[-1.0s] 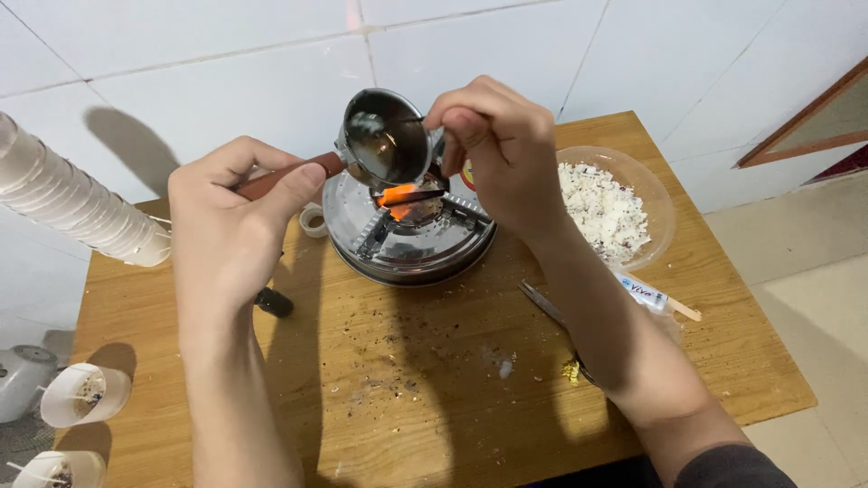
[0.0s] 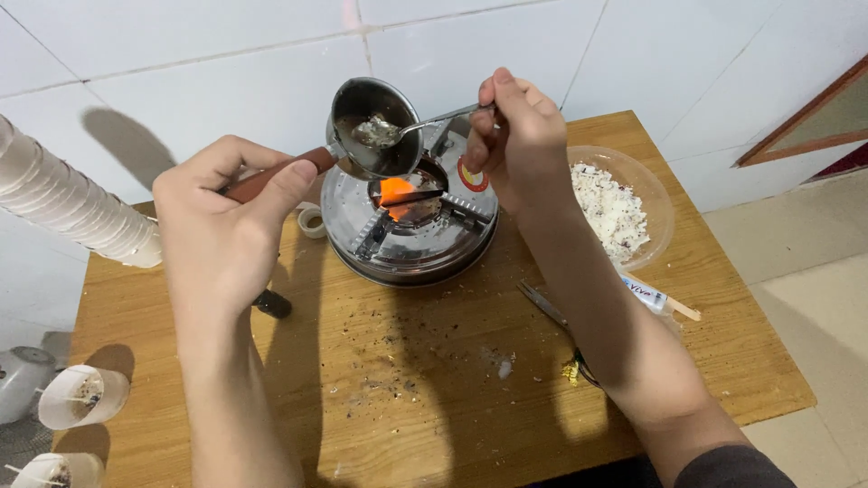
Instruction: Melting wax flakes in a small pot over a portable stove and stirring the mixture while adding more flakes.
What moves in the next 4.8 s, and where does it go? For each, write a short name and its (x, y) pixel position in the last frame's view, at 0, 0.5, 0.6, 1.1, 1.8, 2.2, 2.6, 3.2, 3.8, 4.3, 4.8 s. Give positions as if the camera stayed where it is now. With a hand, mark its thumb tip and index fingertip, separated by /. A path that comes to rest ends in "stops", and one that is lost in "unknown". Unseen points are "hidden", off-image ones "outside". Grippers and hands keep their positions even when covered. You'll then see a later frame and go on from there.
small steel pot with wooden handle: (370, 129) (376, 132) (376, 133) (371, 133) (355, 101) (353, 100) (357, 106) (366, 115) (373, 116) (373, 119) (365, 128)
metal spoon: (427, 122) (442, 94) (442, 94) (425, 121) (422, 91) (433, 69) (422, 128) (433, 78) (423, 127) (434, 107) (439, 127)
left hand: (309, 164)/(304, 177) (313, 169)/(308, 183) (313, 169)/(309, 182) (311, 167)/(305, 180) (281, 151)/(272, 157) (278, 154)/(268, 161) (290, 160)/(283, 165) (293, 160)/(286, 167) (302, 161)/(296, 170) (307, 162)/(306, 179) (318, 160)/(308, 189)
right hand: (499, 75)/(487, 104) (536, 56)/(504, 92) (534, 65)/(500, 99) (458, 120)/(442, 142) (514, 60)/(494, 91) (532, 62)/(489, 81) (479, 83)/(471, 118) (531, 49)/(501, 83) (489, 72)/(483, 110) (495, 69)/(486, 102) (491, 84)/(479, 113)

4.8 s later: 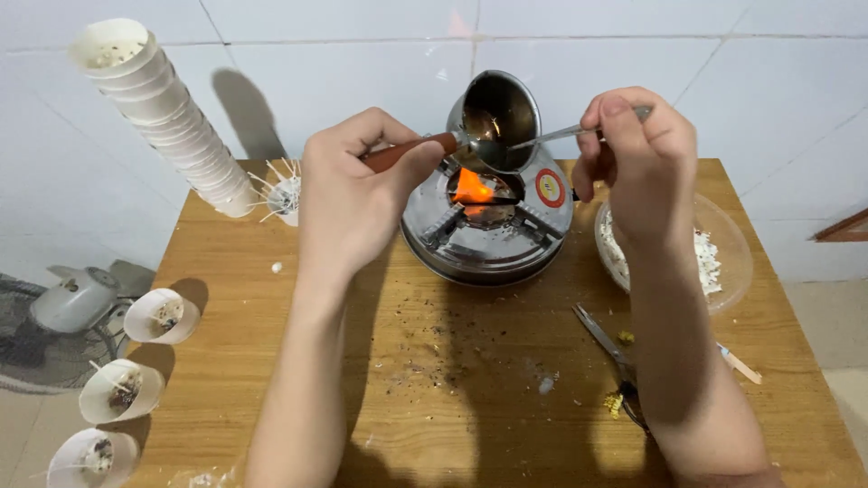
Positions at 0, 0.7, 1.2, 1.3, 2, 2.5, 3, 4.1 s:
metal spoon: (547, 137) (593, 78) (544, 139) (542, 137) (581, 99) (537, 140) (550, 105) (549, 104)
right hand: (609, 104)/(590, 130) (699, 75)/(661, 93) (606, 109)/(590, 129) (607, 111)/(595, 124) (678, 89)/(640, 107) (604, 113)/(590, 127) (641, 86)/(612, 106) (633, 86)/(603, 107)

